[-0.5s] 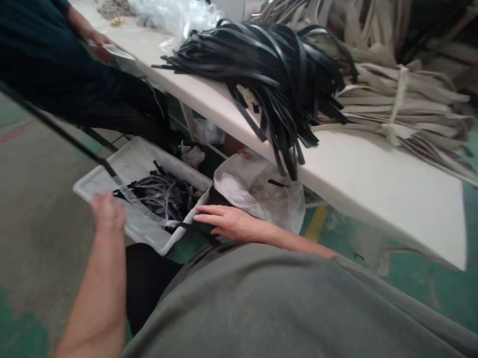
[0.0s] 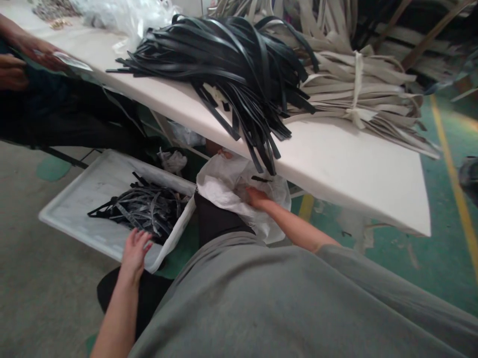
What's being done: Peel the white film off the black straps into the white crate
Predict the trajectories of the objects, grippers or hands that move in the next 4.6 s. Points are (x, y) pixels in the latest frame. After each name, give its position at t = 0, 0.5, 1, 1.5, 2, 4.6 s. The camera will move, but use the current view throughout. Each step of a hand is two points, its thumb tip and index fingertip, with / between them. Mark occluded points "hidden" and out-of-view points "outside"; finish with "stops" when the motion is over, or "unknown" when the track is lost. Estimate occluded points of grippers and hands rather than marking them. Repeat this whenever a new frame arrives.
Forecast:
white film sleeve: hidden hidden (242, 202) (218, 188) (185, 209) (164, 221)
left hand: (148, 233)/(137, 228) (175, 233)/(170, 226) (214, 205)/(219, 201) (188, 188)/(189, 189) (156, 223)/(163, 219) (171, 221)/(167, 221)

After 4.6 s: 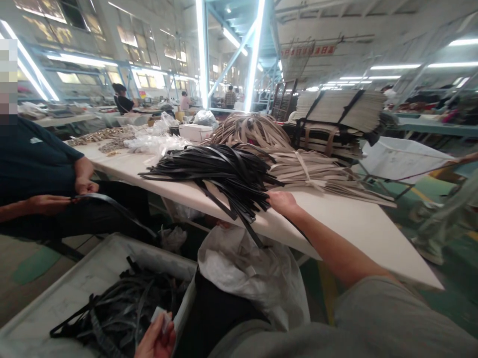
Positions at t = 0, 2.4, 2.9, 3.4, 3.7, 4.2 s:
white film sleeve: (160, 318) hidden hidden (194, 345) (127, 340) (104, 343)
bunch of black straps: hidden hidden hidden (188, 261) (175, 260) (161, 288)

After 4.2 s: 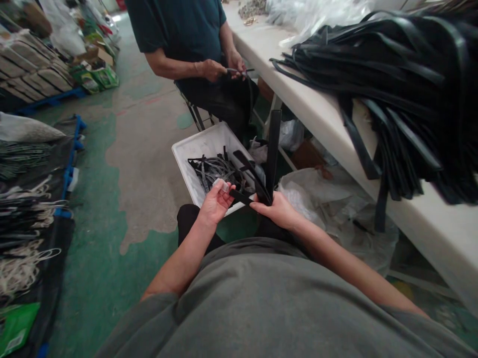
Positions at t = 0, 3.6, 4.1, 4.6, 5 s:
white film sleeve: (222, 186) hidden hidden (241, 198) (235, 214)
bunch of black straps: (265, 184) hidden (246, 207) (265, 215) (284, 223)
single black strap: (240, 196) hidden hidden hidden (218, 196)

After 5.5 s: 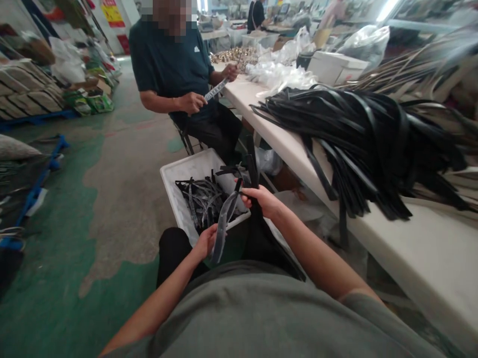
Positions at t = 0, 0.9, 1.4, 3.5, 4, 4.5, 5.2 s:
white film sleeve: (223, 227) (227, 230) (217, 198) hidden hidden hidden hidden
bunch of black straps: (252, 186) (267, 216) hidden hidden (272, 237) (308, 228) (311, 234)
single black strap: (224, 219) (244, 230) (223, 194) hidden hidden hidden hidden
left hand: (226, 232)/(227, 229) (241, 241)/(242, 240) (215, 209)/(215, 204) unknown
right hand: (242, 190)/(238, 186) (254, 229)/(255, 232) unknown

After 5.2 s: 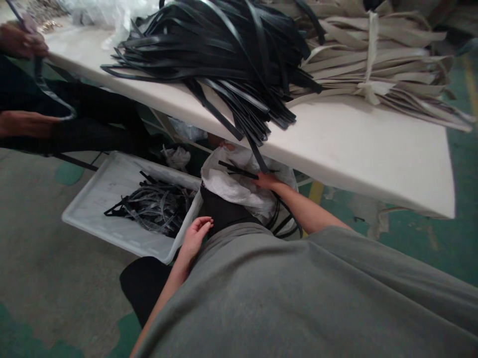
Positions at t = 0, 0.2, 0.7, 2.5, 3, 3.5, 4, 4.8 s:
bunch of black straps: (250, 174) (249, 171) (251, 170) (175, 128) (129, 189) (116, 182) (131, 202) (169, 218)
white film sleeve: hidden hidden hidden (170, 209) (151, 221) (152, 225) (153, 238) (150, 257)
left hand: (211, 222)/(211, 219) (211, 222)/(211, 220) (210, 220)/(211, 218) (140, 225)/(150, 222) (148, 219)/(146, 209) (169, 247)/(171, 242) (141, 242)/(144, 246) (120, 236)/(126, 238)
right hand: (253, 182)/(258, 185) (252, 182)/(257, 186) (245, 179)/(248, 186) (136, 115)/(149, 126) (136, 211)/(146, 211) (134, 208)/(141, 207) (131, 209)/(146, 218) (176, 239)/(189, 236)

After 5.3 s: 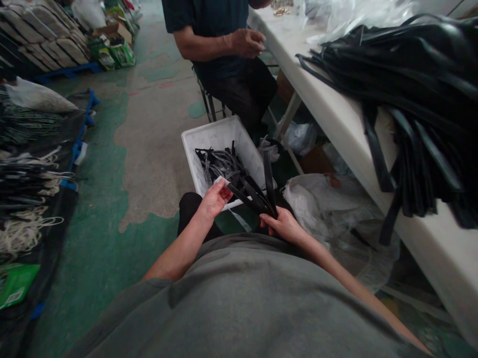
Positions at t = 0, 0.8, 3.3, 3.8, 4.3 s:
bunch of black straps: (261, 198) (262, 198) (262, 196) (260, 190) (258, 182)
white film sleeve: (228, 199) (224, 201) (232, 186) (239, 189) (246, 192)
left hand: (224, 179)/(223, 183) (224, 180)/(223, 184) (244, 194)/(235, 198) unknown
right hand: (259, 215)/(263, 221) (261, 213)/(262, 215) (258, 213)/(255, 210) unknown

